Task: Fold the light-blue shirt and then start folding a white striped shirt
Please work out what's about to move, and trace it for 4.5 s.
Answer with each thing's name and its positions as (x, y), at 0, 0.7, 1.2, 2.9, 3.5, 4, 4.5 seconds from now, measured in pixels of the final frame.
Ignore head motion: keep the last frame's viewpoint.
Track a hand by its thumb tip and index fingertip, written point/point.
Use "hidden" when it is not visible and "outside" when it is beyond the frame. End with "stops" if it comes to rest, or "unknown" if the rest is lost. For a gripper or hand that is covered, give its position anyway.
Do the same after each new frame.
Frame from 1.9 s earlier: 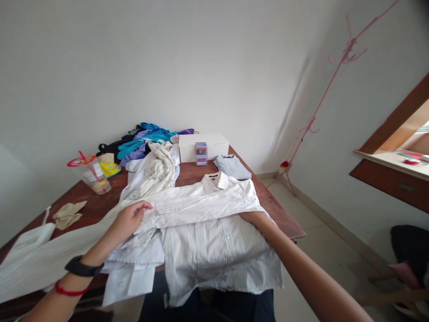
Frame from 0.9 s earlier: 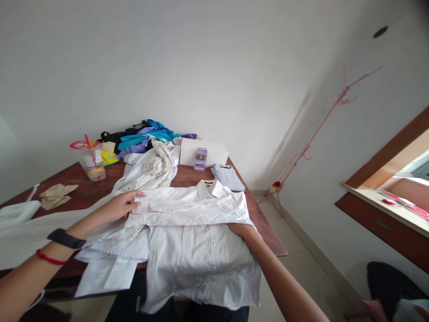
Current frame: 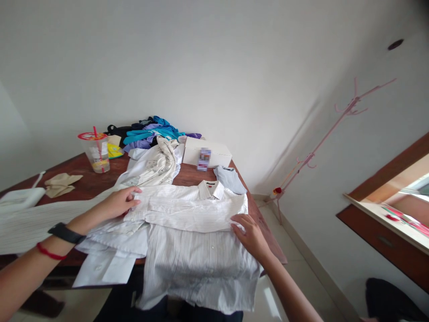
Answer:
left hand: (142, 202)/(142, 195) (183, 227)/(188, 211) (195, 229)/(194, 211) unknown
right hand: (233, 227)/(229, 222) (254, 242)/(253, 240) (263, 254)/(271, 262) (230, 222)/(230, 230) (229, 222)/(229, 230) (228, 221)/(228, 228) (219, 210)/(217, 216)

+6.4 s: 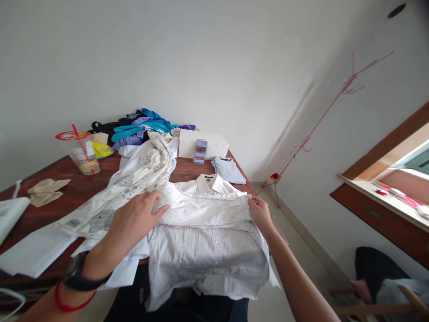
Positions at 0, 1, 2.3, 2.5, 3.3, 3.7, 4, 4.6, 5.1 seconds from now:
left hand: (167, 203)/(160, 201) (179, 201)/(179, 190) (162, 185)/(159, 186) (174, 188)/(174, 179) (180, 213)/(183, 197) (180, 213)/(182, 197) (182, 211)/(184, 196) (158, 185)/(160, 180) (176, 214)/(178, 188)
right hand: (248, 199)/(247, 200) (251, 195)/(250, 195) (247, 204)/(247, 205) (246, 202)/(246, 202) (222, 208)/(223, 196) (222, 208)/(223, 196) (243, 201)/(243, 195) (242, 197)/(243, 194) (250, 195)/(252, 199)

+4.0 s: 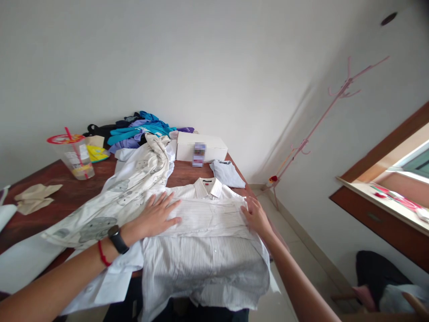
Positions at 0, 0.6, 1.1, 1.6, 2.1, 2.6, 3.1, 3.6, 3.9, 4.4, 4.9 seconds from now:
white striped shirt: (204, 241) (203, 241) (205, 242) (205, 242) (205, 241) (205, 243) (204, 243) (203, 245) (201, 244) (197, 244) (192, 247)
left hand: (179, 217)/(181, 201) (154, 191)/(156, 185) (172, 222)/(175, 194) (169, 230)/(179, 210) (200, 225)/(204, 212) (203, 229)/(207, 214) (178, 225)/(178, 207) (222, 235)/(226, 217) (222, 197)/(229, 208) (221, 204)/(223, 210) (214, 202)/(221, 208)
right hand: (242, 206)/(242, 200) (241, 202)/(242, 199) (249, 200)/(251, 205) (261, 204)/(263, 208) (256, 203)/(259, 203) (247, 197)/(246, 195) (247, 207)/(249, 206) (240, 210)/(242, 198) (230, 207)/(227, 191) (224, 237)/(224, 219) outside

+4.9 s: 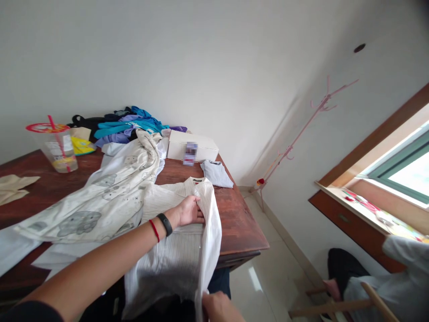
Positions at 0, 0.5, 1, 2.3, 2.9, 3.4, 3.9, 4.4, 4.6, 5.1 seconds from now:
white striped shirt: (178, 243) (176, 242) (176, 239) (198, 223) (198, 225) (195, 224) (194, 224) (200, 226) (203, 226) (200, 225)
left hand: (202, 200)/(208, 205) (199, 186)/(202, 193) (206, 195)/(200, 185) (192, 180)/(192, 176) (189, 173)/(193, 172) (187, 169)/(193, 170) (190, 174)/(190, 172) (191, 172)/(192, 171) (193, 172)/(193, 171) (201, 179)/(202, 179)
right hand: outside/(194, 316) (218, 225)/(222, 234) unknown

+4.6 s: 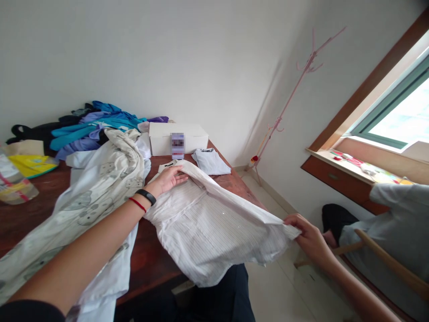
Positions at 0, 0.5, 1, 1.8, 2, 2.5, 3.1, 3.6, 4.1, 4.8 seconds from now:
white striped shirt: (208, 224) (204, 223) (202, 223) (202, 224) (199, 223) (201, 223) (201, 225) (200, 223) (201, 221) (200, 218)
left hand: (184, 168)/(184, 166) (195, 173)/(197, 172) (196, 174)/(201, 178) (187, 175)/(187, 169) (199, 185)/(201, 175) (204, 198)/(207, 185) (200, 193)/(200, 180) (198, 191)/(196, 178) (192, 187)/(191, 176) (192, 186)/(192, 176)
right hand: (289, 230)/(286, 229) (256, 238)/(256, 227) (254, 220)/(251, 220) (252, 244)/(246, 242) (243, 228)/(237, 230) (221, 211)/(214, 197) (235, 231)/(226, 212) (209, 206)/(204, 189) (190, 187)/(187, 174) (204, 178)/(198, 177)

